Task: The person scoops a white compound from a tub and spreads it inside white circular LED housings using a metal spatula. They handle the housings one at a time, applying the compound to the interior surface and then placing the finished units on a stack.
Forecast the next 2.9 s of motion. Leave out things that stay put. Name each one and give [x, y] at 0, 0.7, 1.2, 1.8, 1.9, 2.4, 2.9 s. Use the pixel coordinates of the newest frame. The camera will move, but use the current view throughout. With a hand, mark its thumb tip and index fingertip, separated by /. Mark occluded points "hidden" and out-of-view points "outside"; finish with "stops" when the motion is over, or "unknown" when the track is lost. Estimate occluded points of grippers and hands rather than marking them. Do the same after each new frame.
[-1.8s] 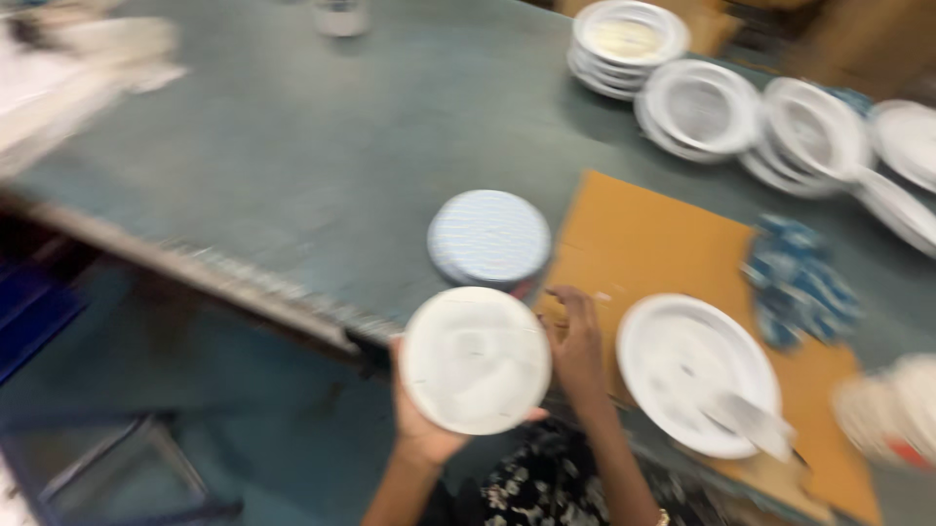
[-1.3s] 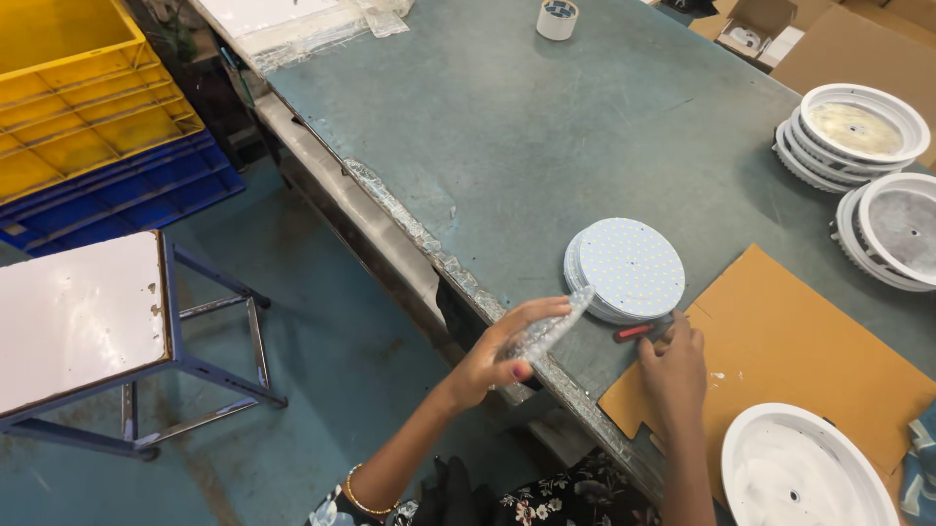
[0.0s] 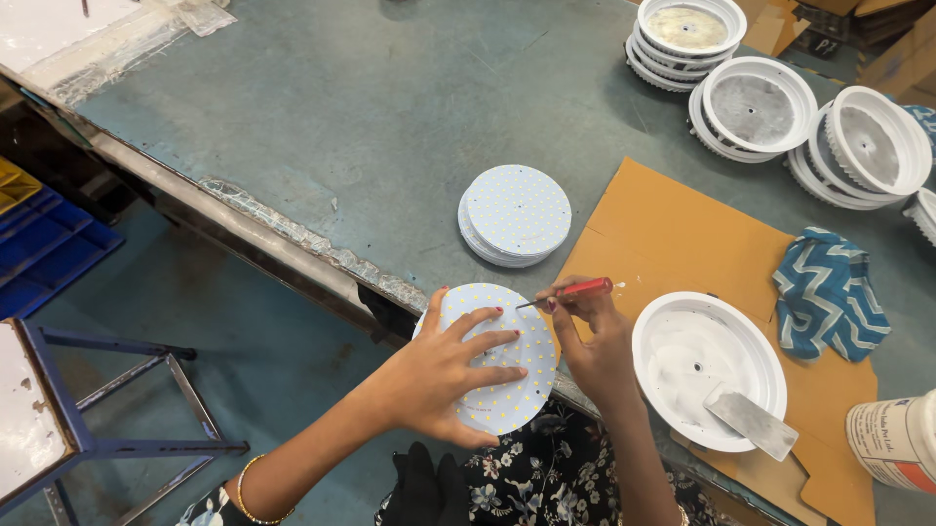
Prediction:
round LED board: [490, 358] [488, 354] [500, 361] [454, 312] [462, 322] [509, 352] [532, 358]
red-handled screwdriver: [570, 292] [590, 298] [559, 308] [545, 309] stops
left hand: [490, 451]/[519, 377] [490, 443]/[514, 375] [497, 447]/[523, 381] [381, 304]/[448, 275] [383, 306]/[453, 281] [432, 330]/[491, 314] [458, 334]/[529, 327]
right hand: [555, 307]/[559, 286] [569, 308]/[575, 292] [557, 320]/[567, 304] [584, 306]/[588, 291] [581, 307]/[583, 296] [591, 349]/[591, 345] [601, 354]/[602, 352]

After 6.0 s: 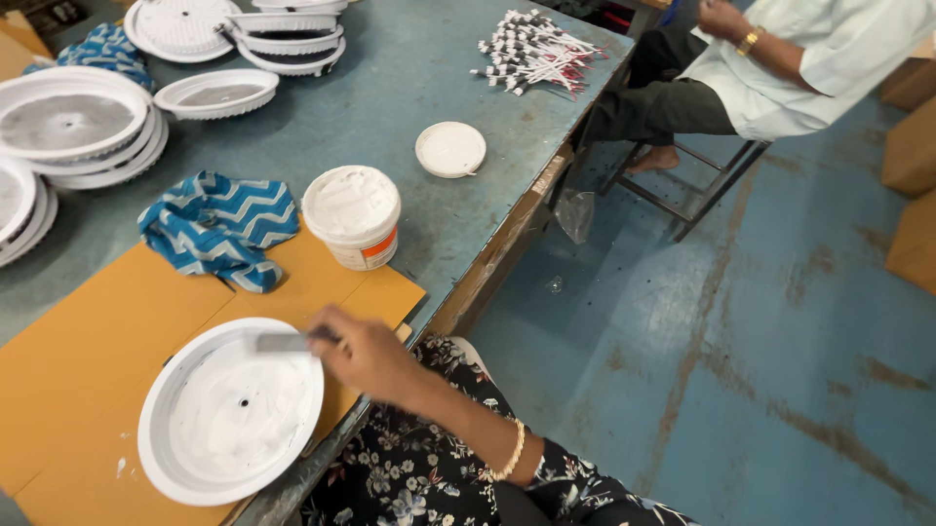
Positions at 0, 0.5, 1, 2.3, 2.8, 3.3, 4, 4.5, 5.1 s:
metal spatula: [290, 342] [330, 277] [319, 291] [317, 298] [316, 299] [323, 289] [330, 283] stops
stack of white LED housings: [20, 231] [20, 231] [20, 231] [20, 231] [20, 231] [20, 231] [20, 231] outside outside
left hand: [86, 522]/[48, 485] [291, 420]/[237, 377] [293, 414]/[277, 382] unknown
right hand: [315, 347]/[319, 332] [348, 284]/[348, 273] [340, 296]/[339, 286] [338, 302]/[337, 291] [334, 302]/[334, 293] [343, 289]/[343, 280] [347, 281]/[348, 275] stops

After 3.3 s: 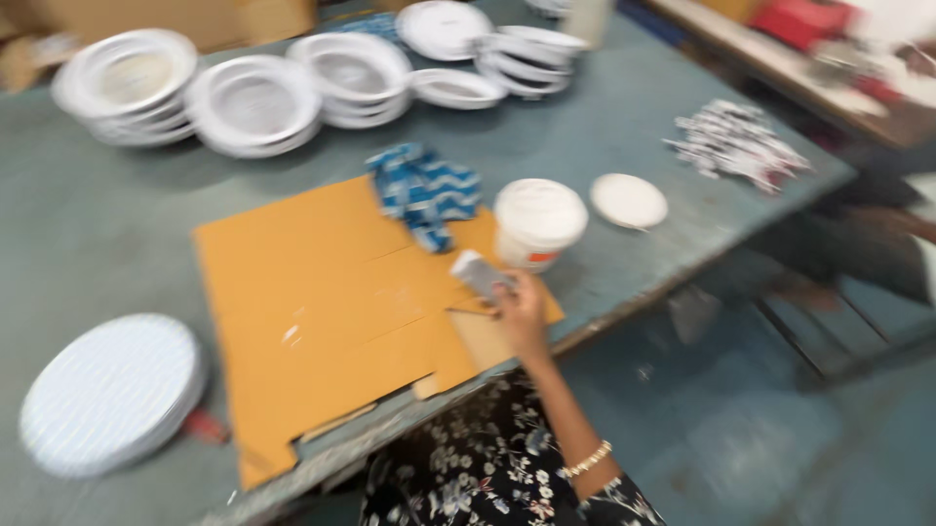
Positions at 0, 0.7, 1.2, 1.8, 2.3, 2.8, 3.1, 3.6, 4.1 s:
metal spatula: [481, 276] [492, 274] [489, 277] [488, 279] [490, 280] [492, 280] [504, 275] [546, 189] [546, 201]
white round LED housing: [253, 99] [253, 99] [262, 98] [258, 112] [239, 145] [242, 136] [337, 275] [395, 340] [394, 340]
stack of white LED housings: [259, 137] [259, 137] [274, 131] [272, 150] [261, 176] [252, 164] stops
left hand: outside/[18, 430] [260, 203]/[264, 202] [259, 164]/[255, 135] [265, 181]/[271, 156] [218, 166]/[224, 175] [232, 168]/[199, 178] [298, 322]/[308, 314] [367, 383]/[355, 376] [369, 379]/[356, 371]
right hand: [497, 283]/[498, 276] [506, 278]/[506, 274] [505, 279]/[505, 276] [503, 277]/[502, 277] [505, 276]/[503, 275] [509, 276]/[505, 275] [521, 281]/[522, 268] [556, 183]/[545, 170] [551, 201]/[540, 195]

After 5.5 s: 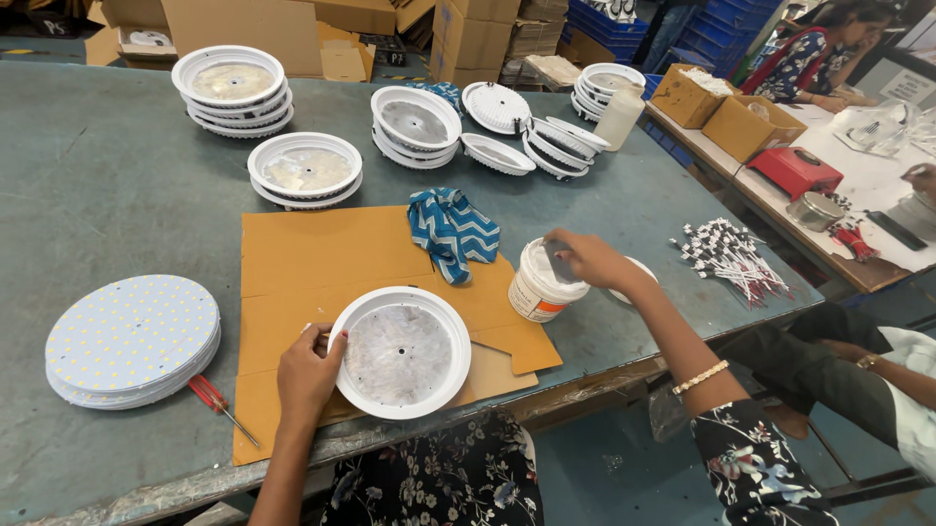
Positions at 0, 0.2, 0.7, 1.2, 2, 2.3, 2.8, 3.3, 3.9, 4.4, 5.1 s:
metal spatula: [562, 262] [570, 253] [566, 259] [432, 339] [502, 340] [492, 327] [466, 376] [483, 385] [493, 403] [498, 335] [481, 328]
white round LED housing: [401, 351] [401, 351] [413, 352] [426, 362] [463, 373] [472, 372] [471, 364] [470, 356] [474, 360] [468, 359] [461, 359]
left hand: [343, 332]/[335, 330] [343, 331]/[333, 327] [364, 331]/[365, 319] [385, 322]/[394, 313] [439, 327]/[443, 312] [458, 322]/[467, 308] [451, 311]/[462, 303] [442, 308]/[454, 295] [454, 323]/[455, 303] [442, 328]/[440, 308] [428, 331]/[424, 309]
right hand: [560, 256]/[547, 238] [567, 248]/[563, 231] [572, 261]/[576, 249] [451, 368]/[430, 332] [500, 334]/[504, 342] [488, 324]/[489, 324] [474, 389]/[449, 361] [525, 392]/[496, 373] [488, 403]/[487, 395] [495, 344]/[489, 332] [490, 338]/[483, 323]

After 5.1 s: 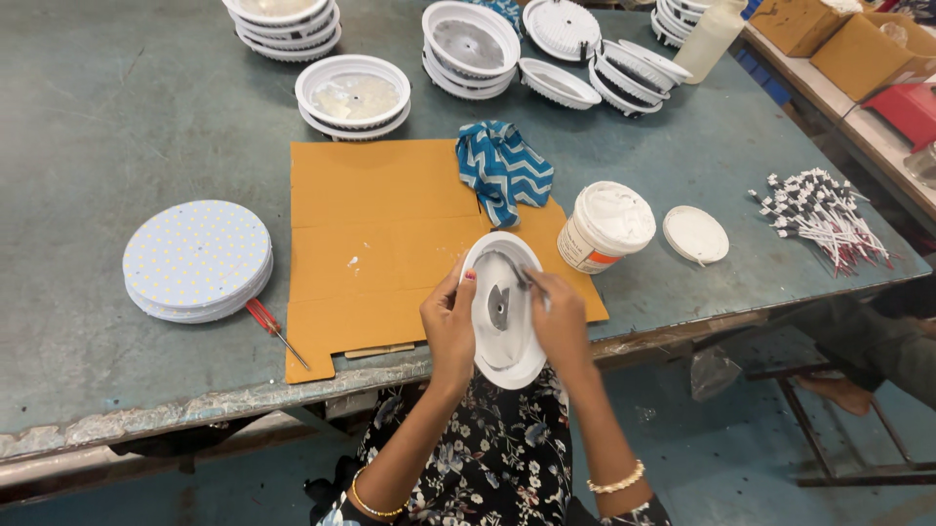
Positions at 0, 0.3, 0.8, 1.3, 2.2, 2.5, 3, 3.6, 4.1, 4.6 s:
metal spatula: [526, 278] [527, 320] [511, 262] [517, 262] [524, 337] [495, 329] [477, 348] [509, 343] [510, 307] [535, 346]
white round LED housing: [503, 308] [504, 310] [504, 314] [502, 304] [497, 310] [497, 312] [483, 314] [491, 315] [496, 313] [500, 315]
left hand: [471, 277]/[468, 254] [468, 275]/[466, 257] [471, 279]/[472, 260] [460, 257]/[472, 249] [449, 266]/[459, 254] [448, 277]/[458, 263] [436, 277]/[449, 268] [446, 276]/[455, 269] [456, 272]/[462, 256] [460, 279]/[466, 261]
right hand: [535, 288]/[528, 272] [534, 323]/[535, 312] [503, 266]/[510, 267] [513, 275]/[506, 258] [528, 343]/[524, 318] [496, 332]/[492, 311] [502, 366]/[477, 339] [520, 349]/[506, 331] [514, 314]/[503, 297] [536, 352]/[527, 332]

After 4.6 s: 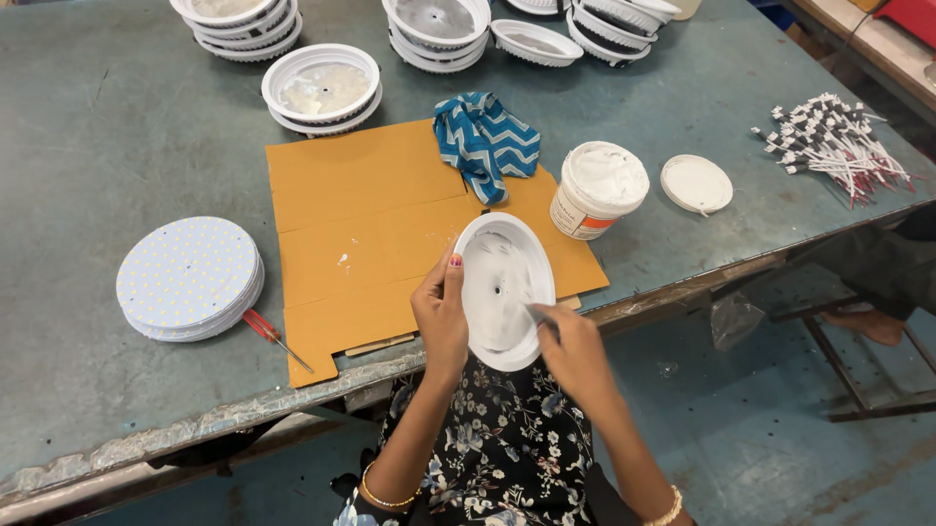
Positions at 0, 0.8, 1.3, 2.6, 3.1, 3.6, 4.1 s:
metal spatula: [541, 317] [522, 311] [475, 250] [609, 168] [613, 157] [628, 153] [607, 152]
white round LED housing: [502, 291] [495, 293] [496, 294] [466, 294] stops
round LED board: [187, 273] [187, 273] [187, 273] [189, 274] [116, 223] [342, 291] [414, 269]
left hand: [455, 260]/[458, 240] [446, 267]/[451, 248] [437, 266]/[449, 256] [251, 275]/[188, 222] [144, 199]/[89, 166] [249, 314]/[315, 242] [335, 270]/[388, 228]
right hand: [543, 324]/[531, 304] [530, 316]/[533, 306] [474, 255]/[477, 250] [609, 179]/[607, 148] [609, 163]/[610, 135] [620, 165]/[626, 136] [602, 158]/[610, 134]

